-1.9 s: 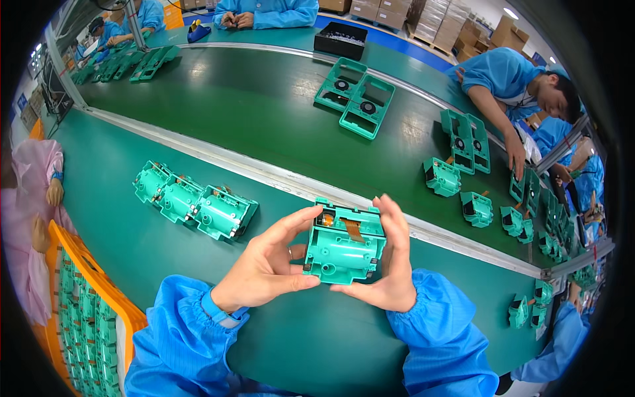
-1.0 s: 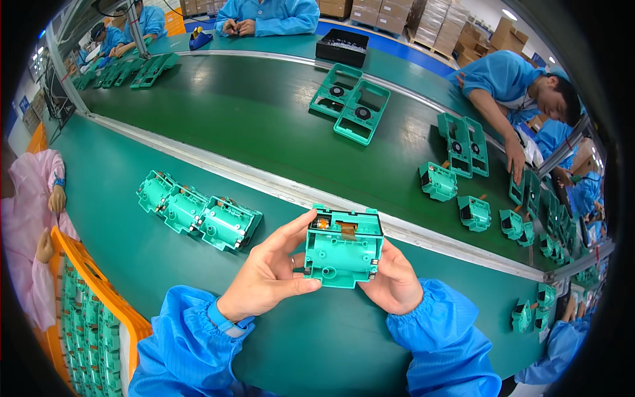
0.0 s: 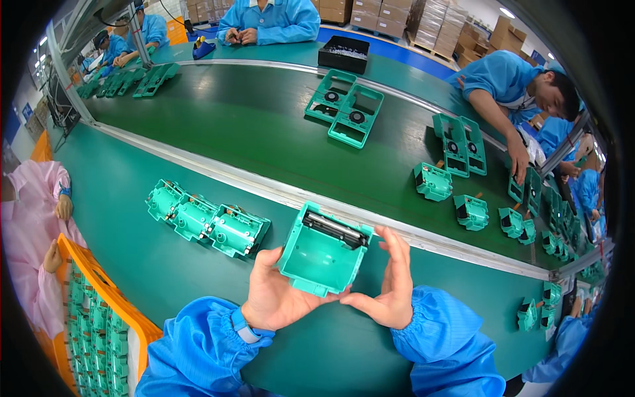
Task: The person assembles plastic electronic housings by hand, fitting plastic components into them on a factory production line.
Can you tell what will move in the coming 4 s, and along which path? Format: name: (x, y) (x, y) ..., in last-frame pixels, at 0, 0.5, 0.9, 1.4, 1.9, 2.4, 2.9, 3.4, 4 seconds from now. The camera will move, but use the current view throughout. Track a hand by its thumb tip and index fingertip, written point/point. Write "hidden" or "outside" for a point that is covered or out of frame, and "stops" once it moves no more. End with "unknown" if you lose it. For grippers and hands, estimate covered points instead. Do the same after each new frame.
green plastic housing: (325, 251) (337, 261) (326, 256) (301, 253) stops
green plastic housing: (434, 182) (434, 182) (434, 182) (436, 181) (404, 290) (415, 286) (426, 285) (427, 279) (405, 295)
left hand: (275, 241)/(335, 242) (290, 258)/(338, 244) (338, 279)/(318, 240) (358, 295)/(345, 243) (363, 316)/(356, 241) (365, 313)/(359, 244) (373, 317)/(360, 246) (390, 322)/(362, 244) (336, 286)/(390, 274)
right hand: (344, 295)/(380, 233) (351, 304)/(380, 244) (384, 266)/(397, 238) (432, 207)/(447, 164) (389, 311)/(426, 264) (388, 314)/(436, 259) (436, 286)/(409, 259) (424, 296)/(411, 268) (427, 319)/(448, 292)

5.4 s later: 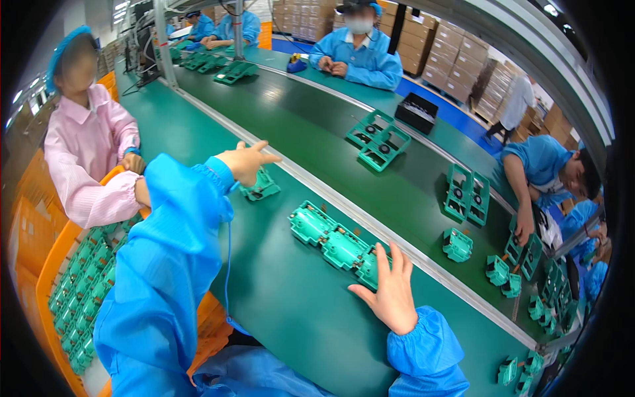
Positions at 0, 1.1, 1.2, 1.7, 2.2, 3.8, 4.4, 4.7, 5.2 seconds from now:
green plastic housing: (316, 228) hidden hidden (226, 230) (112, 349) hidden hidden hidden hidden
green plastic housing: (343, 249) (359, 227) (335, 220) (244, 238) (126, 334) hidden hidden hidden hidden
green plastic housing: (373, 268) (388, 247) (366, 237) (280, 244) (143, 312) hidden hidden hidden hidden
green plastic housing: (259, 185) (85, 169) (85, 169) (85, 169) (85, 169) (85, 169) hidden hidden hidden
green plastic housing: (457, 244) hidden hidden hidden hidden (441, 237) (415, 262) (417, 266) (423, 266)
left hand: (239, 182)/(277, 163) (332, 209)/(336, 187) (334, 212)/(344, 194) (195, 244)/(203, 211) (132, 358)/(112, 328) (395, 256)/(394, 241) (390, 279)/(394, 240) (389, 280)/(394, 242) (396, 284)/(401, 243)
right hand: (352, 290)/(377, 247) (376, 266)/(391, 230) (365, 265)/(380, 228) (305, 272)/(297, 208) (171, 316)/(137, 284) (434, 253)/(454, 228) (400, 291)/(427, 256) (402, 294)/(431, 258) (440, 278)/(422, 262)

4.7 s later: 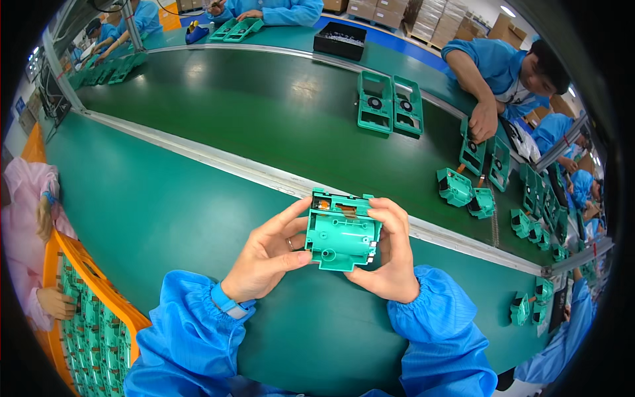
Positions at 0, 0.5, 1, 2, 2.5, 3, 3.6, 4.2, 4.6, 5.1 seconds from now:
green plastic housing: (343, 232) (354, 231) (359, 238) (338, 241) (234, 199) (235, 220) stops
green plastic housing: (454, 187) (454, 187) (454, 187) (454, 187) (454, 187) (405, 235) (403, 256) (416, 262) (424, 268) (417, 262)
left hand: (310, 258)/(309, 197) (318, 265)/(317, 197) (326, 274)/(327, 219) (297, 244)/(355, 233) (246, 217)/(222, 179) (361, 269)/(345, 210) (373, 291)/(363, 222) (379, 303)/(381, 236) (379, 307)/(398, 264) (405, 302)/(374, 229)
right hand: (345, 263)/(368, 210) (392, 236)/(361, 215) (396, 241)/(369, 217) (358, 289)/(392, 234) (449, 208)/(471, 172) (400, 262)/(429, 204) (428, 259)/(398, 231) (436, 254)/(404, 235) (438, 267)/(416, 244) (419, 283)/(414, 255)

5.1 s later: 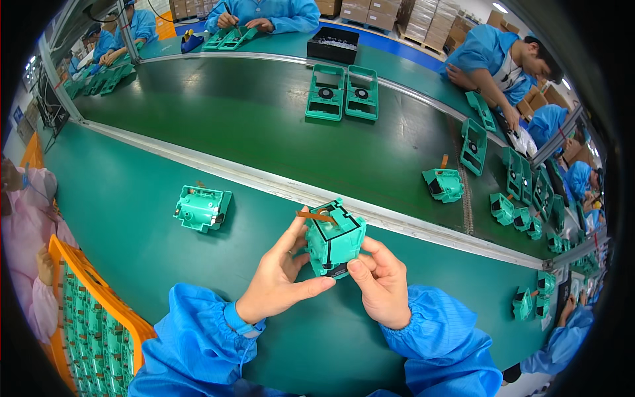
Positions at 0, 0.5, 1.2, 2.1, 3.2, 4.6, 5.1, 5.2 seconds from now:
green plastic housing: (334, 238) (295, 225) (270, 222) (247, 238) stops
green plastic housing: (443, 185) (443, 185) (440, 183) (360, 255) (358, 254) (252, 226) (253, 243) (253, 243)
green plastic housing: (522, 304) (522, 304) (522, 304) (522, 304) (522, 304) (515, 287) (406, 271) (403, 276)
left hand: (333, 284)/(305, 208) (254, 228)/(309, 218) (283, 235)/(262, 201) (339, 291)/(325, 248) (349, 296)/(331, 271) (303, 255)/(292, 224) (373, 311)/(366, 237) (389, 318)/(381, 247)
right hand: (350, 265)/(346, 235) (370, 255)/(375, 236) (446, 188)/(468, 169) (363, 292)/(399, 243) (412, 271)/(389, 233) (506, 301)/(527, 285) (405, 301)/(446, 252) (401, 304)/(441, 256)

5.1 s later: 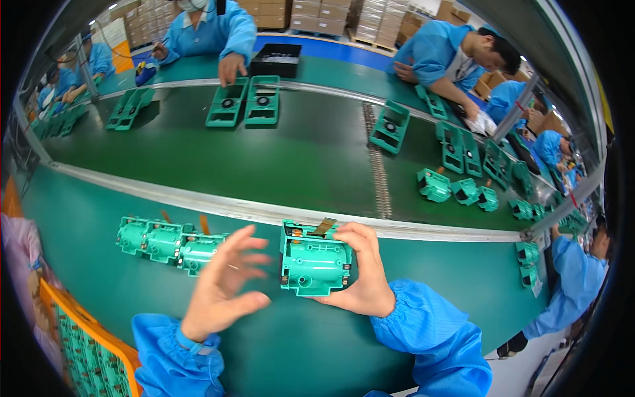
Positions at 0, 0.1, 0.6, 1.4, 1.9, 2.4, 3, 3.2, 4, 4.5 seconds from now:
green plastic housing: (316, 260) (309, 266) (312, 267) (322, 265) (328, 265) (326, 285) (341, 290) (344, 292) (361, 295) (377, 300)
left hand: (265, 296)/(247, 228) (282, 304)/(269, 237) (293, 305)/(282, 240) (298, 310)/(283, 245) (312, 315)/(290, 257) (332, 308)/(302, 279) (340, 314)/(316, 292) (345, 312)/(323, 293) (355, 317)/(325, 286) (371, 321)/(336, 300)
right hand: (313, 290)/(337, 235) (311, 293)/(330, 240) (318, 297)/(336, 239) (354, 271)/(335, 241) (357, 276)/(356, 269) (358, 297)/(358, 297) (366, 297)/(368, 294) (368, 298)/(369, 295) (380, 304)/(355, 280) (391, 309)/(372, 289)

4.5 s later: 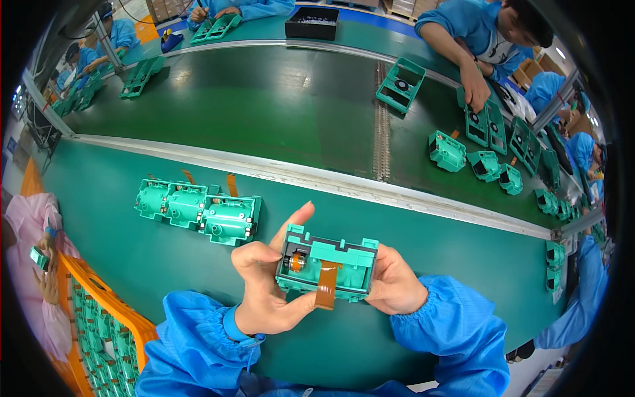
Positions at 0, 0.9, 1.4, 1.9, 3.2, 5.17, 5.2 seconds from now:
green plastic housing: (327, 265) (341, 256) (309, 224) (276, 225) (319, 248) stops
green plastic housing: (446, 151) (446, 151) (446, 151) (414, 186) (399, 242) hidden hidden
green plastic housing: (484, 165) (484, 165) (484, 165) (484, 165) (484, 165) (420, 247) (424, 256)
left hand: (332, 294)/(280, 256) (303, 270)/(329, 227) (317, 236)/(306, 201) (283, 227)/(268, 188) (367, 297)/(356, 218) (389, 281)/(376, 227) (388, 287)/(373, 225)
right hand: (358, 285)/(341, 256) (406, 234)/(405, 222) (439, 174)/(471, 139) (406, 216)/(442, 161) (433, 265)/(414, 234) (423, 269)/(456, 211) (422, 281)/(459, 224)

